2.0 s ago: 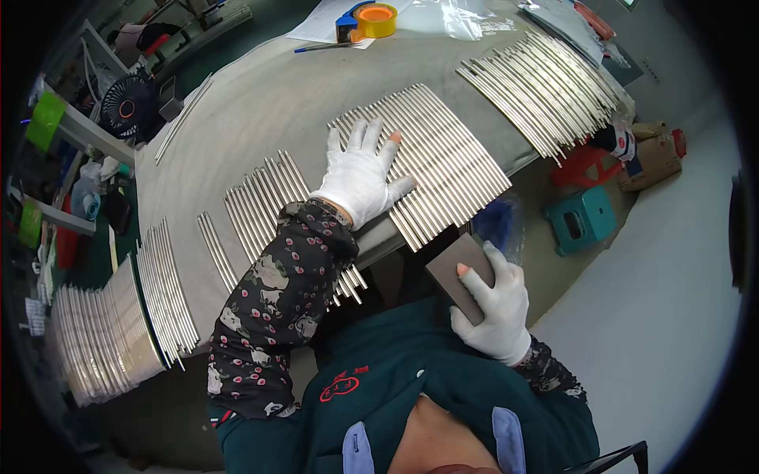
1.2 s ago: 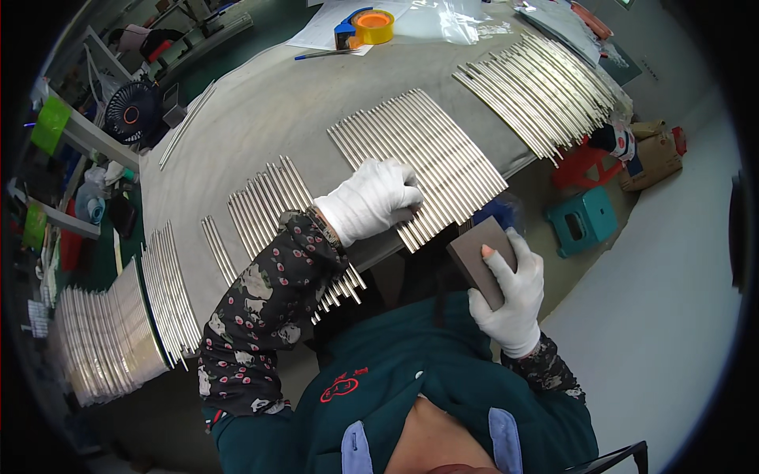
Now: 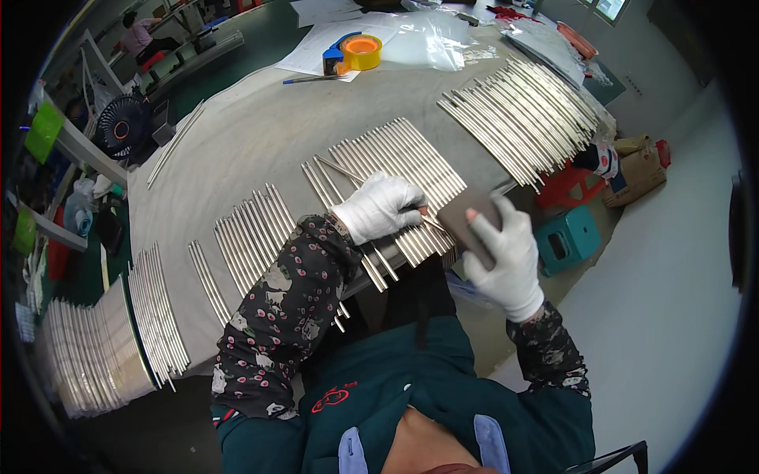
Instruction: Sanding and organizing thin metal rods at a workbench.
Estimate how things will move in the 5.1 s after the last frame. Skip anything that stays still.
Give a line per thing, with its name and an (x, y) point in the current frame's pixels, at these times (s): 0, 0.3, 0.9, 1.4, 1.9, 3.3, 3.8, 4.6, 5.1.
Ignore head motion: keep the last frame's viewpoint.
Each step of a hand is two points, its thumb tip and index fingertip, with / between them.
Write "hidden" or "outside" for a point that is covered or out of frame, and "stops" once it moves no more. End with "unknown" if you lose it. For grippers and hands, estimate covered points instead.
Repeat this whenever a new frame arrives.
brown sanding block: (471, 225) (484, 210) (506, 204) (505, 208) (491, 209) (418, 274) (452, 274) (409, 325) (406, 311)
row of thin metal rods: (261, 239) (261, 239) (261, 239) (261, 239) (261, 239) (261, 239) (261, 239) (309, 255) (322, 244)
left hand: (420, 221)/(418, 211) (418, 226)/(413, 213) (421, 222)/(417, 215) (424, 221)/(417, 216) (423, 221)/(415, 217) (394, 216)/(387, 171) (386, 219)/(380, 171) (329, 232)/(324, 186) (300, 193)/(290, 163)
right hand: (473, 252)/(473, 215) (483, 237)/(485, 201) (502, 227)/(508, 192) (502, 229)/(505, 194) (488, 238)/(490, 201) (423, 304)/(414, 268) (453, 300)/(452, 263) (419, 345)/(402, 323) (409, 336)/(399, 307)

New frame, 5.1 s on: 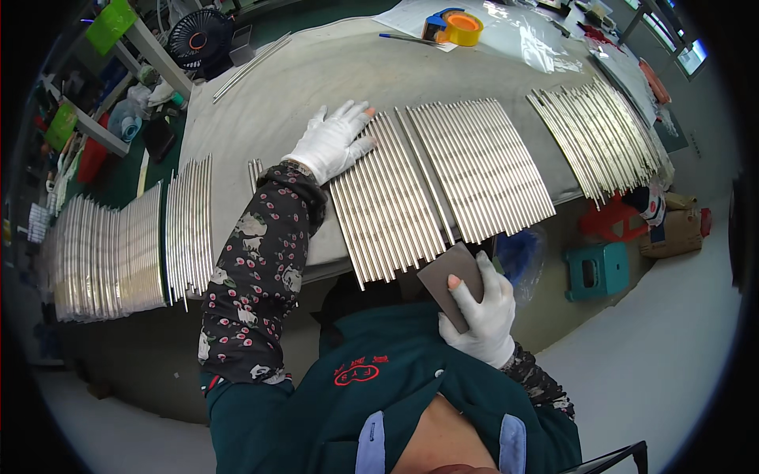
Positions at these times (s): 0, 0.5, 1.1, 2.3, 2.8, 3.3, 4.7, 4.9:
brown sanding block: (454, 284) (464, 290) (504, 265) (450, 278) (439, 250) (460, 280) (481, 293) (468, 295)
row of thin metal rods: (382, 199) (385, 198) (382, 200) (379, 205) (383, 202) (381, 201) (389, 213) (387, 215)
left hand: (375, 143)/(369, 112) (382, 142)/(382, 109) (286, 195)/(299, 142) (394, 176)/(380, 126) (396, 173)/(380, 123) (391, 175)/(376, 125) (408, 174)/(387, 120) (408, 178)/(387, 124)
right hand: (447, 311)/(451, 277) (457, 320)/(464, 281) (490, 296)/(507, 251) (437, 317)/(441, 269) (427, 288)/(433, 238) (446, 320)/(454, 275) (462, 331)/(482, 282) (446, 332)/(465, 286)

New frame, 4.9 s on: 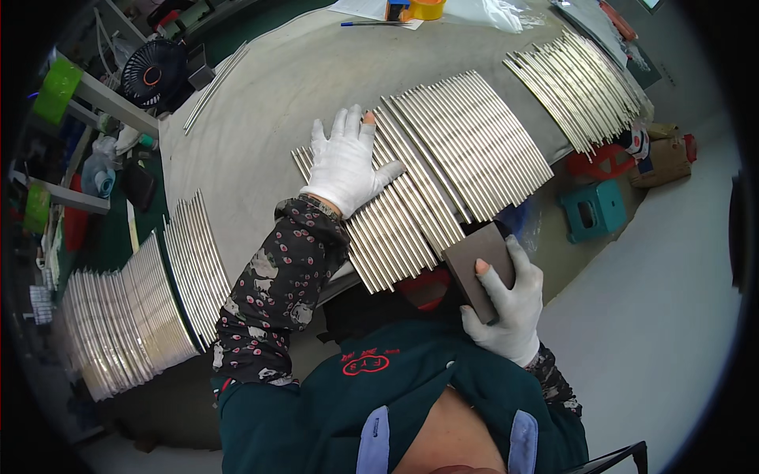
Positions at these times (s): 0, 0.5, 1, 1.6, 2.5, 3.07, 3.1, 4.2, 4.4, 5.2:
brown sanding block: (482, 270) (486, 249) (473, 259) (457, 266) (465, 271) (465, 270) (465, 270) (471, 246) (468, 245) (484, 249)
row of thin metal rods: (384, 205) (353, 206) (362, 200) (371, 204) stops
left hand: (398, 166)/(364, 115) (376, 168)/(339, 121) (381, 162)/(342, 114) (383, 160)/(344, 115) (384, 160)/(346, 115) (389, 155)/(353, 111) (389, 155)/(353, 111) (406, 160)/(372, 111) stops
right hand: (467, 308)/(478, 264) (483, 288)/(485, 244) (465, 296)/(472, 251) (450, 299)/(451, 254) (464, 310)/(459, 268) (461, 308)/(462, 266) (461, 307)/(462, 265) (465, 278)/(464, 237) (465, 280)/(465, 237) (478, 284)/(482, 242)

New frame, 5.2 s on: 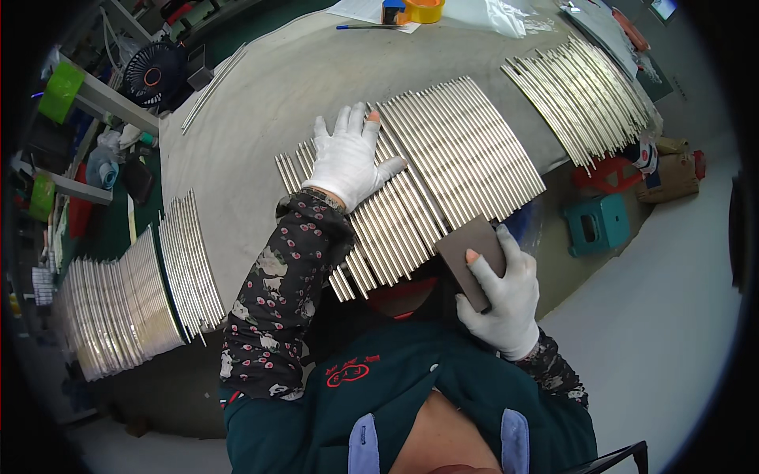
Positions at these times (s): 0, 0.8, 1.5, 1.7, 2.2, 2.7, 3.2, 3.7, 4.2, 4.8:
brown sanding block: (472, 261) (474, 282) (480, 262) (471, 243) (464, 236) (455, 294) (453, 290) (401, 300) (415, 292) (421, 292)
row of thin metal rods: (366, 210) (376, 206) (376, 204) (378, 205) (373, 205) (373, 204) (370, 199) stops
left hand: (398, 162)/(369, 112) (410, 154)/(378, 107) (408, 149)/(383, 105) (412, 154)/(386, 106) (408, 155)/(380, 108) (404, 153)/(382, 102) (344, 206)/(335, 150) (351, 168)/(333, 120) (356, 176)/(345, 125) unknown
right hand: (464, 296)/(469, 254) (467, 317)/(471, 277) (468, 298)/(475, 257) (462, 275)/(469, 235) (458, 268)/(460, 228) (455, 324)/(451, 289) (448, 323)/(446, 286) (421, 312)/(398, 315) (432, 308)/(409, 305) (437, 311)/(415, 302)

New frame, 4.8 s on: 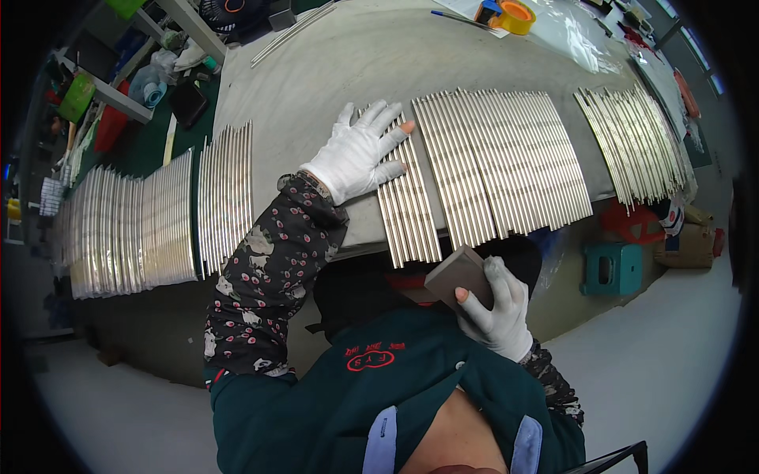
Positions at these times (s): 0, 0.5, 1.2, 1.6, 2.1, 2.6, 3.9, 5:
brown sanding block: (460, 282) (464, 280) (488, 258) (462, 269) (434, 252) (441, 280) (434, 249) (472, 283)
right hand: (466, 305)/(457, 289) (465, 305)/(461, 283) (480, 298)/(492, 247) (447, 314)/(458, 261) (419, 298)/(422, 248) (429, 320)/(430, 272) (425, 297)/(425, 244) (462, 328)/(467, 281)

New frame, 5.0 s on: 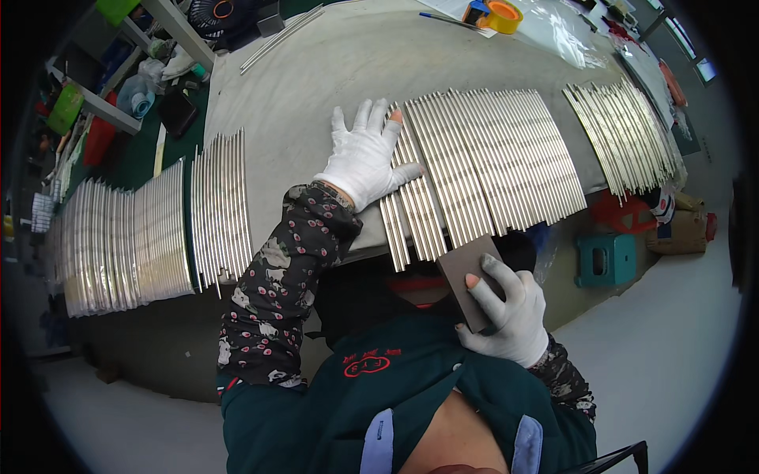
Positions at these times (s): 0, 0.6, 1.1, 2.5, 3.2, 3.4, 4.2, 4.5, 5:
brown sanding block: (473, 281) (463, 276) (456, 265) (475, 283) (444, 233) (464, 282) (425, 244) (428, 249) (445, 283)
right hand: (465, 326)/(469, 280) (454, 318)/(458, 273) (448, 312)/(451, 265) (463, 327)/(473, 282) (438, 279)/(443, 230) (458, 327)/(459, 281) (420, 288)/(421, 239) (423, 294)/(425, 244) (445, 330)/(441, 285)

